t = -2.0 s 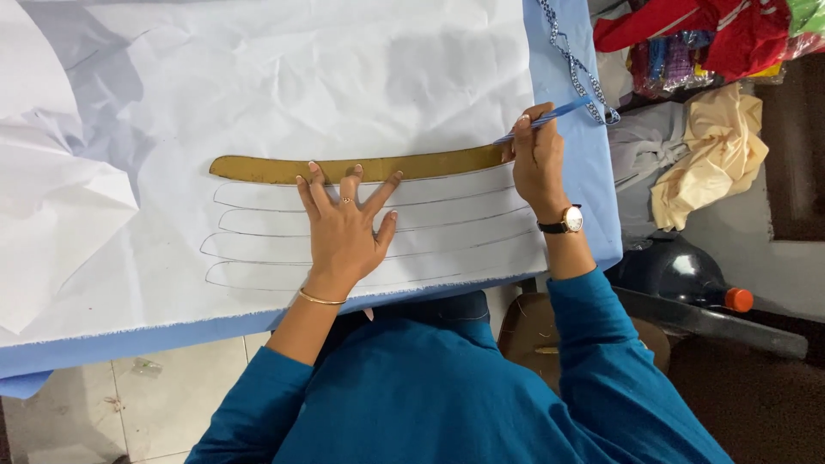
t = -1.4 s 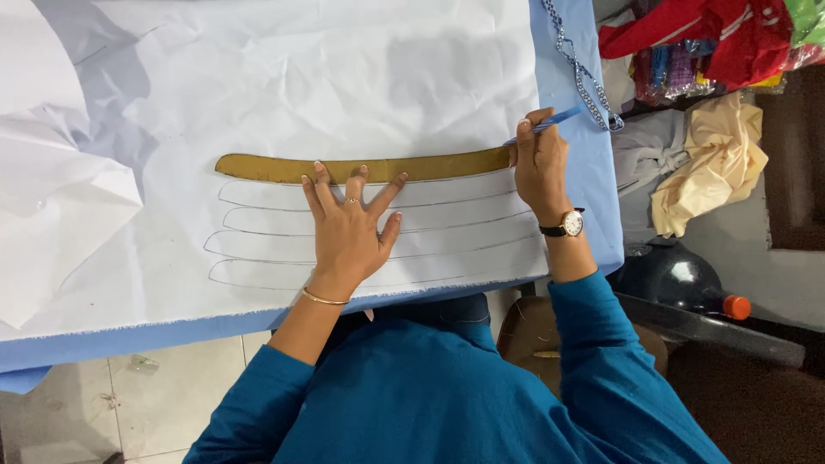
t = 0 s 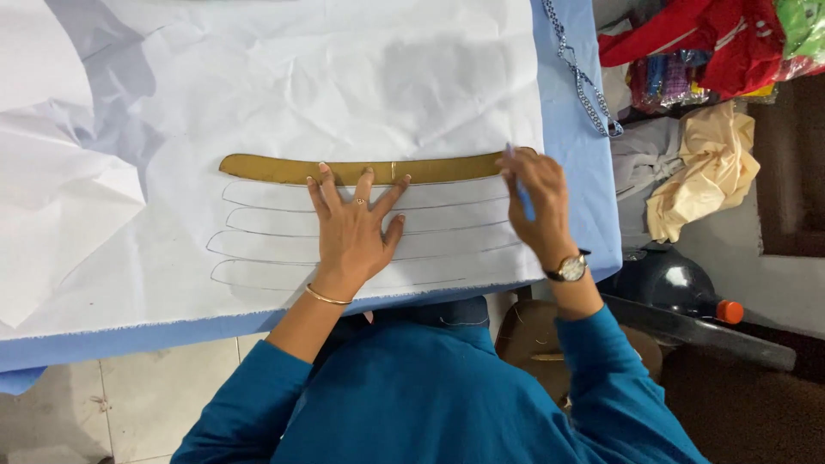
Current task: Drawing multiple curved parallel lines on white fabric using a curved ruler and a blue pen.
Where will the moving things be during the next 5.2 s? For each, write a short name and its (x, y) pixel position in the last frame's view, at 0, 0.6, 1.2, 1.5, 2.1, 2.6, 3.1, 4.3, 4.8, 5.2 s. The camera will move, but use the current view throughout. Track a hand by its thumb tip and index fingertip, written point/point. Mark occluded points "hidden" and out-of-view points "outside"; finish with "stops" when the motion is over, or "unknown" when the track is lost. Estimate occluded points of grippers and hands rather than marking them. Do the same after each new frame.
blue pen: (521, 184) (517, 192) (535, 187) (531, 188) (539, 178) (517, 137) (499, 138) (416, 137) (424, 138) (407, 130)
left hand: (401, 217)/(405, 181) (398, 217)/(404, 184) (410, 213)/(423, 179) (428, 219)/(436, 181) (423, 216)/(432, 179) (421, 218)/(429, 183) (422, 218)/(429, 183) (419, 217)/(423, 189) stops
right hand: (505, 169)/(497, 165) (507, 181)/(500, 176) (519, 180)/(509, 176) (517, 180)/(506, 178) (519, 165)/(508, 163) (493, 137)/(500, 163) (482, 140)/(488, 162) (387, 143)/(378, 158) (397, 144)/(390, 156) (382, 140)/(373, 154)

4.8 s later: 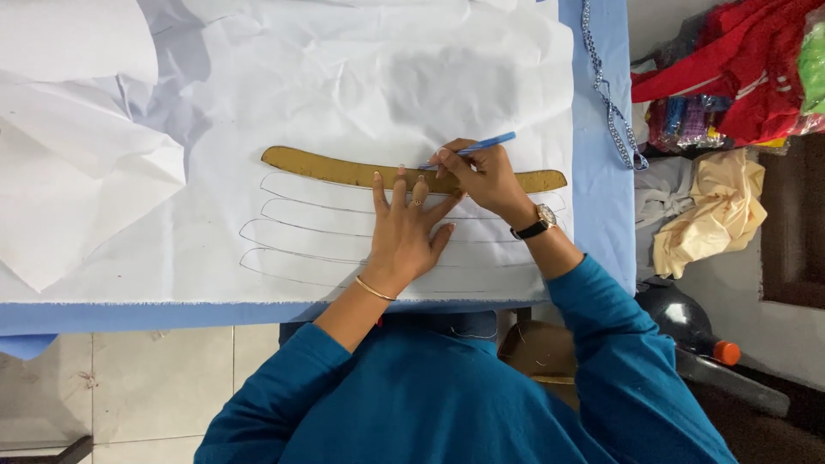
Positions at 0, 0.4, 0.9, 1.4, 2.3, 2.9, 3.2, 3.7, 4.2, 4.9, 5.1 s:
blue pen: (469, 150) (453, 140) (449, 136) (448, 134) (428, 133) (367, 130) (358, 140) (340, 134) (323, 131) (291, 129) (287, 131)
right hand: (442, 152)/(433, 163) (428, 147)/(416, 159) (423, 139)/(412, 157) (423, 138)/(413, 151) (402, 143)/(402, 166) (350, 147)/(347, 160) (333, 150)/(332, 157) (321, 145)/(320, 157) (296, 142)/(289, 153) (267, 139)/(263, 152) (262, 143)/(259, 155)

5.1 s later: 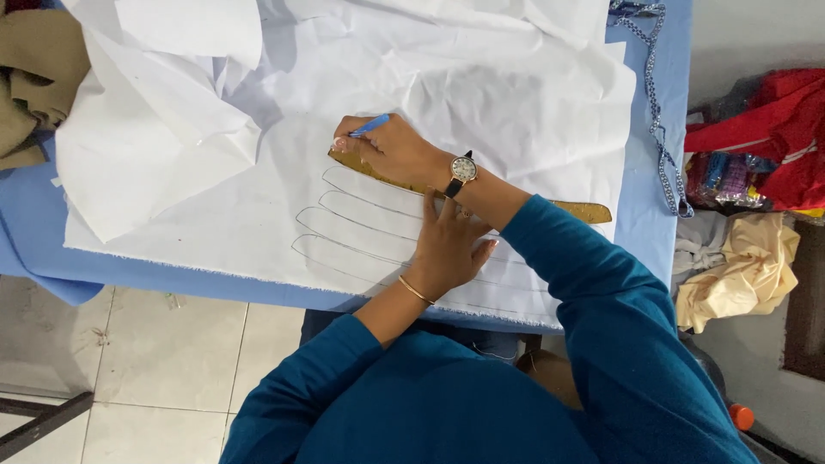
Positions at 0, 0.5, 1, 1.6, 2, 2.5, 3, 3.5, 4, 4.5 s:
blue pen: (365, 129) (360, 134) (361, 130) (358, 125) (355, 129) (359, 126) (391, 132) (457, 146) (488, 145) (501, 151)
right hand: (341, 136)/(334, 147) (339, 143)/(332, 155) (338, 140)/(332, 153) (341, 135)/(330, 146) (339, 142)/(328, 150) (344, 135)/(332, 145) (372, 141)/(368, 149) (442, 163)/(431, 170) (468, 154)/(459, 174) (479, 156)/(469, 177)

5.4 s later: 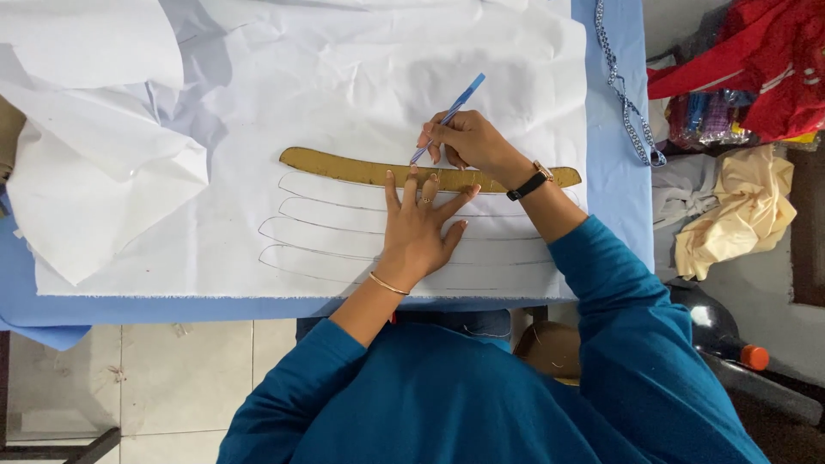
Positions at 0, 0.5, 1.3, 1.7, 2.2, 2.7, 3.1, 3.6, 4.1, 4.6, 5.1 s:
blue pen: (447, 119) (466, 121) (615, 162) (614, 169) (609, 174) (558, 215) (554, 216) (554, 217) (559, 221) (629, 160) (594, 163)
left hand: (465, 222)/(468, 196) (466, 224)/(469, 196) (467, 224)/(474, 190) (468, 222)/(475, 191) (437, 211)/(473, 193) (431, 210)/(477, 188) (432, 200)/(482, 193) (444, 167)/(469, 189) (446, 172)/(513, 193) stops
right hand: (429, 126)/(419, 145) (445, 130)/(436, 147) (576, 157)/(568, 176) (586, 158)/(577, 167) (587, 161)/(575, 174) (548, 198)/(553, 200) (545, 202)/(547, 201) (547, 206)/(547, 203) (552, 206)/(550, 201) (606, 147)/(583, 158) (567, 158)/(563, 173)

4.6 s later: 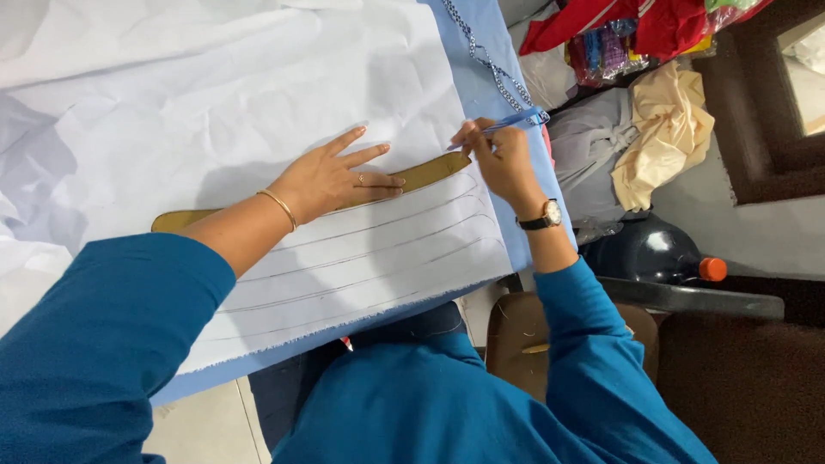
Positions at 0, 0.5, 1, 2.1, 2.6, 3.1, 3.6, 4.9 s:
blue pen: (492, 129) (460, 142) (442, 150) (476, 140) (454, 205) (457, 205) (456, 203) (459, 158)
right hand: (466, 123)/(450, 139) (432, 145)/(436, 160) (414, 152)/(420, 164) (445, 139)/(445, 145) (436, 195)/(435, 190) (438, 197)/(434, 192) (437, 194)/(433, 189) (440, 150)/(430, 141)

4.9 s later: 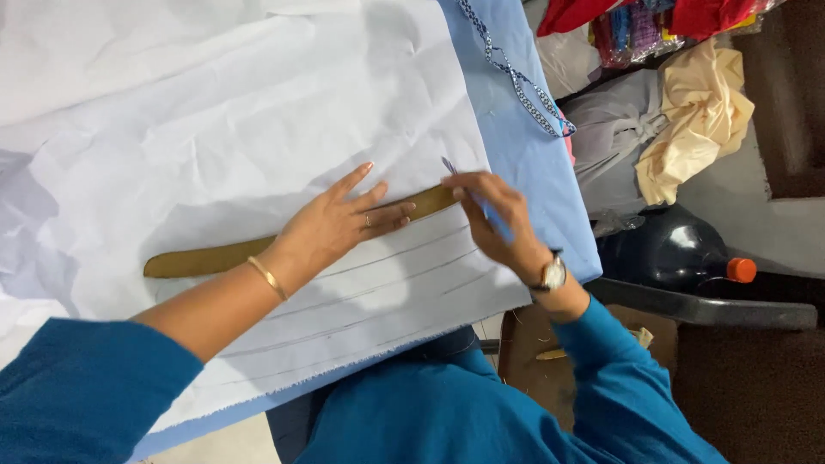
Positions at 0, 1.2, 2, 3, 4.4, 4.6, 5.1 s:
blue pen: (477, 201) (498, 174) (437, 183) (524, 193) (511, 194) (505, 183) (504, 191)
left hand: (336, 234)/(402, 223) (319, 236)/(398, 219) (321, 238)/(392, 228) (338, 217)/(400, 217) (339, 228)/(402, 225) stops
right hand: (455, 190)/(444, 181) (467, 167)/(453, 177) (407, 189)/(406, 198) (491, 186)/(492, 193) (488, 189)/(491, 195) (478, 181)/(484, 187) (476, 186)/(483, 191)

